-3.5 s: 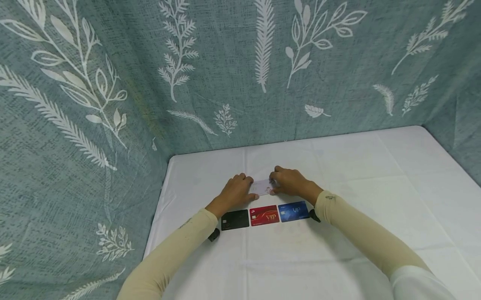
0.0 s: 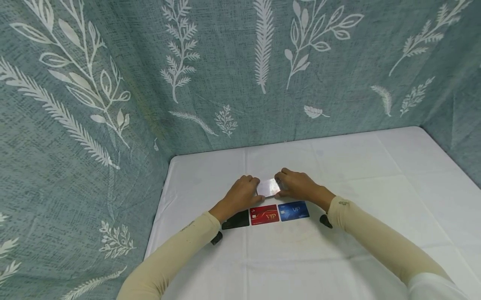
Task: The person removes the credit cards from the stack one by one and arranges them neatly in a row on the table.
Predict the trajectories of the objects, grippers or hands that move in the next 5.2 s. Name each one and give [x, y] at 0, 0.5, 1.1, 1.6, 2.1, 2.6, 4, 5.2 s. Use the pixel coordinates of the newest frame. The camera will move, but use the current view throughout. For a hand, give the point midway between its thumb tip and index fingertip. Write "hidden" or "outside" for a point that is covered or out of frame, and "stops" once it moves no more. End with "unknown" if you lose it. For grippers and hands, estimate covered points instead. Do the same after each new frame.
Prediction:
pale pink floral credit card: [268, 187] [271, 189] [275, 191] [279, 192] [282, 194] [287, 196] [293, 198] [301, 201]
left hand: [253, 189] [256, 190] [258, 193] [261, 195] [264, 197] [268, 197] [274, 199] [282, 202]
right hand: [265, 187] [268, 189] [271, 190] [276, 191] [279, 193] [284, 194] [290, 197] [298, 201]

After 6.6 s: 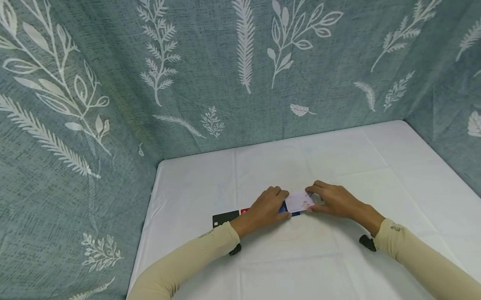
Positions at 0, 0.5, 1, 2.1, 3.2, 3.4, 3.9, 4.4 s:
pale pink floral credit card: [299, 202] [301, 202] [303, 203] [307, 202] [312, 202] stops
left hand: [279, 203] [281, 204] [283, 205] [288, 203] [292, 203] stops
right hand: [295, 200] [297, 201] [299, 201] [304, 200] [309, 199] stops

